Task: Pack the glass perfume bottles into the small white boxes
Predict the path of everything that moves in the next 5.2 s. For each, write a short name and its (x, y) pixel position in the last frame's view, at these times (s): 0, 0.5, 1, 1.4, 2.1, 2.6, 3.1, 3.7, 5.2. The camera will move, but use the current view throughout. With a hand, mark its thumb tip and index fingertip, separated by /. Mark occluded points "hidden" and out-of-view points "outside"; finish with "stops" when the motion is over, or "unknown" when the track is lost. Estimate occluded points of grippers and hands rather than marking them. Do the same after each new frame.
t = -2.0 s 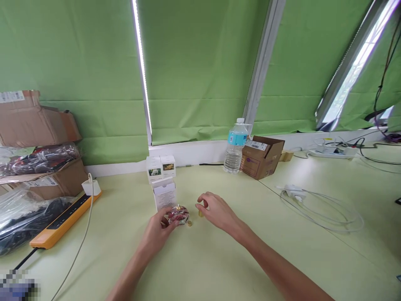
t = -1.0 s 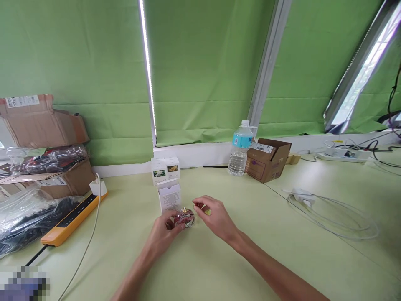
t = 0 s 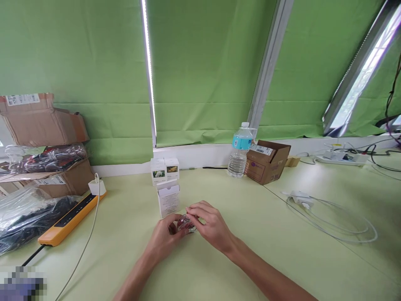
glass perfume bottle: (185, 224) (183, 224) (181, 224) (182, 223) (187, 224) (187, 223) (187, 223) (186, 225) (188, 212)
gold perfume cap: (206, 213) (206, 213) (206, 213) (206, 213) (206, 213) (206, 204) (192, 204) (187, 214) (194, 205)
left hand: (188, 229)/(188, 224) (188, 229)/(187, 225) (184, 230)/(186, 226) (187, 228)/(186, 226) (188, 229)/(188, 224) (187, 230)/(187, 224) (187, 229)/(187, 224) (186, 229)/(187, 224) (170, 209)/(166, 200)
right hand: (191, 215)/(185, 214) (192, 216)/(188, 220) (194, 224)/(186, 223) (192, 216)/(186, 214) (206, 199)/(203, 200) (202, 208)/(203, 203) (193, 206)/(191, 197) (191, 211)/(188, 214) (190, 216)/(194, 214)

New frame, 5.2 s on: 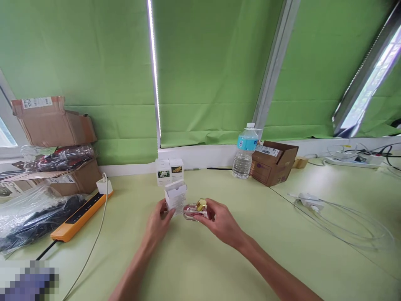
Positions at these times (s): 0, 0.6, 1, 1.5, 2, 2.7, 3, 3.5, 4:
gold perfume cap: (201, 205) (212, 204) (206, 210) (205, 212) (199, 213) (196, 211) (195, 212) stops
small white box with red flower picture: (176, 197) (187, 208) (188, 210) stops
left hand: (176, 209)/(171, 199) (182, 219)/(184, 205) (182, 219)/(185, 207) stops
right hand: (196, 215)/(200, 214) (206, 210)/(204, 198) (202, 218)/(197, 205) (202, 220)/(197, 208) (199, 218)/(192, 202) (200, 217)/(194, 214) (198, 218)/(193, 214) (194, 222)/(193, 219) (192, 222)/(192, 219)

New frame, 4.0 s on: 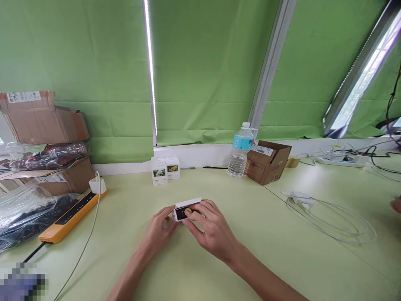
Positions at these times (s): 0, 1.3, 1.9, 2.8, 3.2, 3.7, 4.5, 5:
glass perfume bottle: (182, 213) (180, 204) (181, 204) hidden hidden hidden hidden hidden
gold perfume cap: (188, 212) (182, 201) (183, 203) hidden hidden hidden hidden hidden
small white box with red flower picture: (184, 211) (182, 207) (183, 208) (185, 209) (186, 218) stops
left hand: (178, 220)/(182, 207) (174, 215)/(175, 202) (174, 210)/(178, 204) (178, 215)/(181, 205) (178, 216)/(182, 211) (176, 210)/(178, 203) (179, 217)/(181, 211) (178, 216)/(176, 200)
right hand: (187, 221)/(186, 218) (193, 227)/(185, 209) (197, 217)/(188, 207) (199, 207)/(198, 190) (197, 206)/(191, 202) (196, 210)/(190, 205) (191, 218)/(186, 204) (192, 210)/(183, 204)

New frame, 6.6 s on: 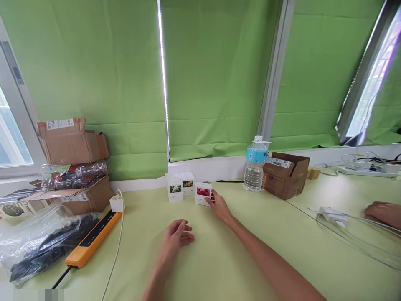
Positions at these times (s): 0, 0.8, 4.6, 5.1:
small white box with red flower picture: (203, 194) (189, 189) (194, 188) (194, 188)
right hand: (207, 198)/(206, 191) (191, 202)/(198, 190) (223, 271)/(200, 270) (215, 275)/(199, 268)

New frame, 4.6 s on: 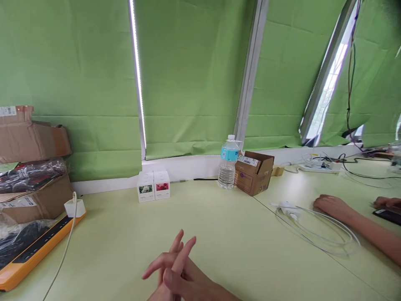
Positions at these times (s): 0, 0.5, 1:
right hand: (160, 282)/(143, 280) (160, 284)/(146, 277) (163, 274)/(155, 259)

